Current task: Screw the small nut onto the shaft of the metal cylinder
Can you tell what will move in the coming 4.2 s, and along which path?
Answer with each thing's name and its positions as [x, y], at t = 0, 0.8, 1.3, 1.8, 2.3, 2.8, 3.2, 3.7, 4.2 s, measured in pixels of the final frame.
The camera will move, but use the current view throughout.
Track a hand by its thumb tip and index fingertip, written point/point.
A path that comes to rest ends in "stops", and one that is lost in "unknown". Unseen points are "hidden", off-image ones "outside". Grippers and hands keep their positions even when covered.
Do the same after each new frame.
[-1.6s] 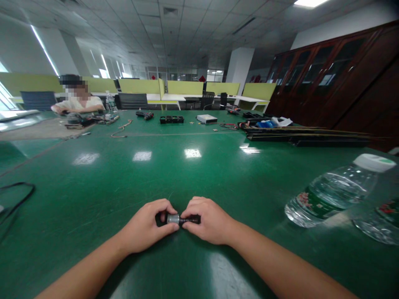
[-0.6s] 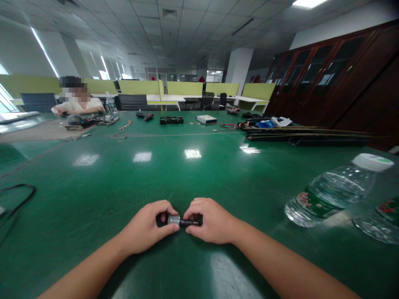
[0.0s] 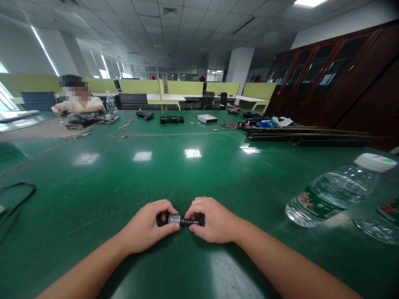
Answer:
small dark ridged nut: [188, 223] [191, 222] [192, 223] [198, 221] [206, 217] [197, 220] [183, 219] stops
right hand: [193, 228]/[187, 225] [196, 227]/[190, 225] [196, 230]/[192, 225] [200, 227]/[196, 224] [209, 222]/[204, 219] [196, 228]/[193, 223] [183, 226]/[181, 220] [184, 228]/[181, 219] [186, 225]/[183, 221]

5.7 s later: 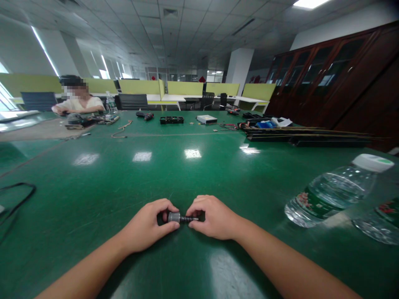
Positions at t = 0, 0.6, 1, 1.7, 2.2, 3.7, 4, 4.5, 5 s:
small dark ridged nut: [189, 219] [192, 219] [196, 218] [202, 217] [205, 214] [183, 220] [182, 220] [184, 221] [186, 221]
right hand: [192, 225]/[187, 221] [195, 225]/[191, 221] [198, 224]/[194, 219] [204, 223]/[199, 218] [208, 221]/[203, 216] [183, 226]/[180, 222] [184, 225]/[180, 222] [186, 227]/[183, 223] [189, 226]/[185, 223]

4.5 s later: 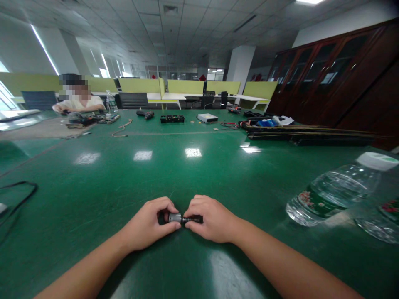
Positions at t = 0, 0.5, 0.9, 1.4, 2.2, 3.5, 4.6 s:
small dark ridged nut: [185, 220] [187, 220] [188, 220] [190, 220] [193, 218] [203, 213] [185, 219]
right hand: [187, 226]/[184, 222] [190, 225]/[186, 222] [190, 228]/[188, 222] [192, 227]/[190, 221] [195, 223]/[195, 220] [203, 218]/[201, 216] [185, 226]/[182, 220]

